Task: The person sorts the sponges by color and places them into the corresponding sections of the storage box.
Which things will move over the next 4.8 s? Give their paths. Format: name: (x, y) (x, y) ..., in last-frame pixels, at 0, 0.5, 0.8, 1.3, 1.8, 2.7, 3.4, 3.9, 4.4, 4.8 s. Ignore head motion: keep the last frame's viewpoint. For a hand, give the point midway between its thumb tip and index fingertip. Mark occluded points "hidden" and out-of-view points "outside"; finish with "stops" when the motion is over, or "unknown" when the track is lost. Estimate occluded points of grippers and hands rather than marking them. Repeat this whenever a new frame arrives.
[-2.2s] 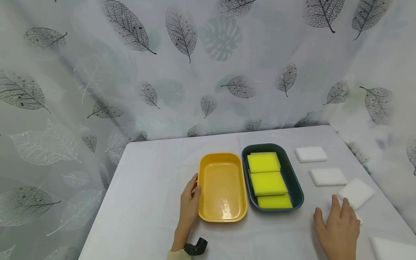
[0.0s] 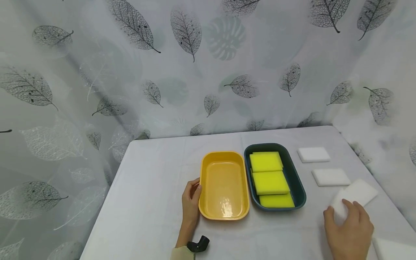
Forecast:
white rectangular sponge: (341, 206) (324, 187) (308, 183) (279, 178) (243, 186) (236, 192) (226, 196) (225, 207) stops
right hand: (341, 206) (324, 191) (309, 191) (281, 188) (255, 189) (232, 201) (228, 194) (227, 197) (225, 205) (225, 205)

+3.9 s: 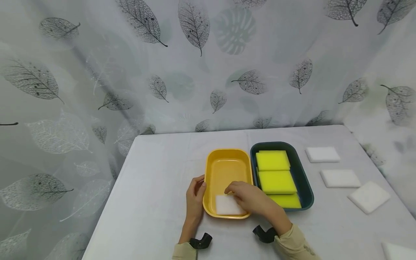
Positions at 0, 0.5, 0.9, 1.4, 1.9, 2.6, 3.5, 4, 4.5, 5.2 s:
right hand: (232, 195) (230, 203) (230, 203) (231, 200) (246, 187) (279, 170) (330, 163) (348, 161) (345, 165) (343, 171)

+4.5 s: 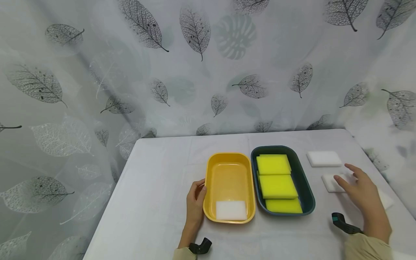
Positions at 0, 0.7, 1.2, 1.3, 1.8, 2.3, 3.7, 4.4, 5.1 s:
white rectangular sponge: (341, 183) (341, 183) (341, 183) (341, 183) (342, 183) (337, 177) (297, 165) (281, 163) (263, 165)
right hand: (346, 169) (345, 176) (346, 175) (348, 175) (359, 176) (356, 172) (312, 162) (295, 161) (276, 163)

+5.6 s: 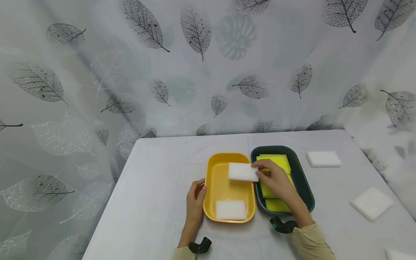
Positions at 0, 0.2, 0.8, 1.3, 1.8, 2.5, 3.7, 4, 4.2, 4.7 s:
white rectangular sponge: (244, 172) (239, 174) (232, 181) (228, 187) (230, 188) (230, 193) stops
right hand: (257, 169) (251, 171) (240, 178) (238, 184) (236, 191) (236, 196) (243, 182) (256, 175) (268, 169) (291, 151)

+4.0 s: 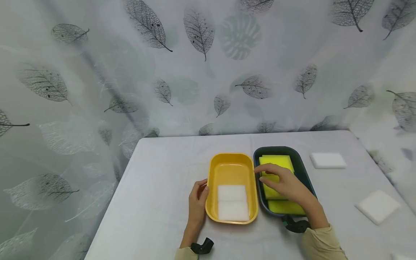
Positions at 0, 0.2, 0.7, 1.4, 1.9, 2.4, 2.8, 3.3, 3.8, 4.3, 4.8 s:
white rectangular sponge: (328, 160) (328, 160) (328, 160) (328, 160) (328, 160) (325, 160) (325, 160) (325, 160) (321, 151) (316, 145) (300, 145)
right hand: (259, 176) (271, 170) (295, 152) (309, 149) (316, 155) (320, 159) (320, 160) (322, 161) (316, 151) (310, 147) (295, 145)

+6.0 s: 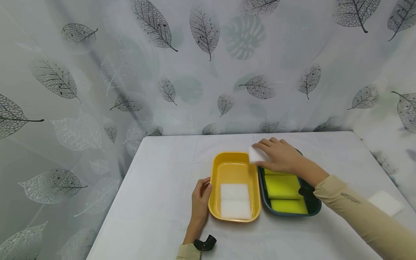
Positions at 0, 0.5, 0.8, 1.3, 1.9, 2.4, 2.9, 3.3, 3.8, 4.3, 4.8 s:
white rectangular sponge: (262, 155) (247, 157) (239, 160) (233, 166) (233, 170) (233, 173) (234, 176) (234, 176) stops
right hand: (256, 155) (242, 158) (234, 160) (227, 166) (228, 171) (226, 174) (229, 176) (231, 177) (233, 175) (234, 172) (242, 170)

